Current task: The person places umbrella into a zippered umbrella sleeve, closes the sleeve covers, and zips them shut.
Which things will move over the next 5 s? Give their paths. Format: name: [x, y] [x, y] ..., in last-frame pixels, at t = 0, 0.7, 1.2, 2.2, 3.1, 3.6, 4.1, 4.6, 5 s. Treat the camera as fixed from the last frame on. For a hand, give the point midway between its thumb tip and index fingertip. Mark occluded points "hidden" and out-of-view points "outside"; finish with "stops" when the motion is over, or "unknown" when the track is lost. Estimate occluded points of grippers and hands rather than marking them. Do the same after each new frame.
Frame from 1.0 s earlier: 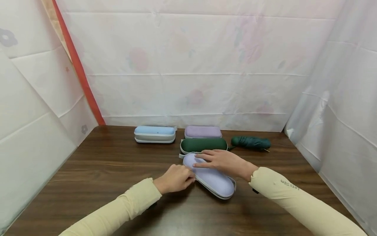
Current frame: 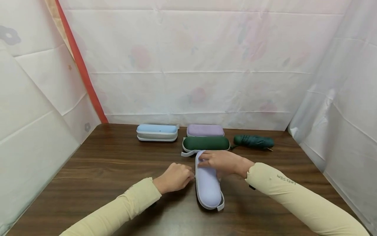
light lavender zippered umbrella case: [208, 180] [203, 180] [201, 179] [202, 174] [203, 171] stops
left hand: [186, 180] [182, 179] [176, 178] [168, 174] [165, 176] [168, 178] [170, 181] [175, 182] [177, 179]

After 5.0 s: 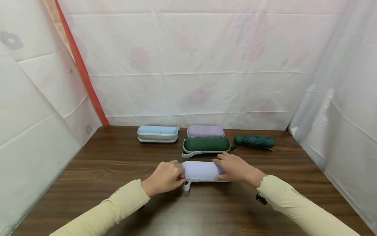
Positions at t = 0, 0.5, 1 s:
light lavender zippered umbrella case: [206, 171] [206, 171] [207, 163]
left hand: [178, 180] [181, 172] [183, 164]
right hand: [210, 172] [219, 172] [218, 165]

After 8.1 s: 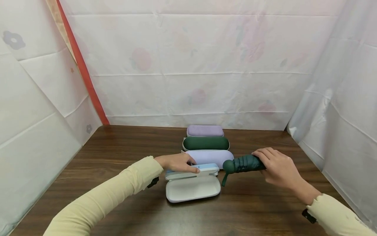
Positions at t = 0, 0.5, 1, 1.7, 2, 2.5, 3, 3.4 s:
dark green folded umbrella: hidden [235, 171] [225, 177] [211, 185] [209, 185] [203, 188] [200, 190] hidden

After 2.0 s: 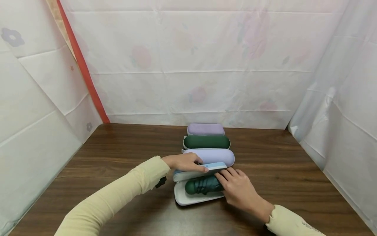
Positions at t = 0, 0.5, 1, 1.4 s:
dark green folded umbrella: [210, 184] [203, 187] [200, 189] hidden
right hand: [214, 182] [207, 182] [204, 186] unknown

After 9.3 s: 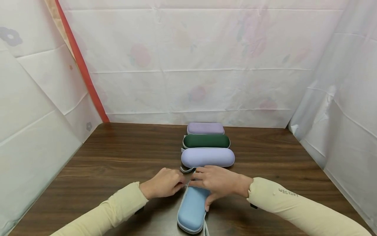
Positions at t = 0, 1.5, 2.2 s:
light blue zippered umbrella case: [196, 200] [201, 187] [203, 186]
left hand: [177, 187] [164, 185] [162, 187]
right hand: [192, 199] [200, 188] [201, 186]

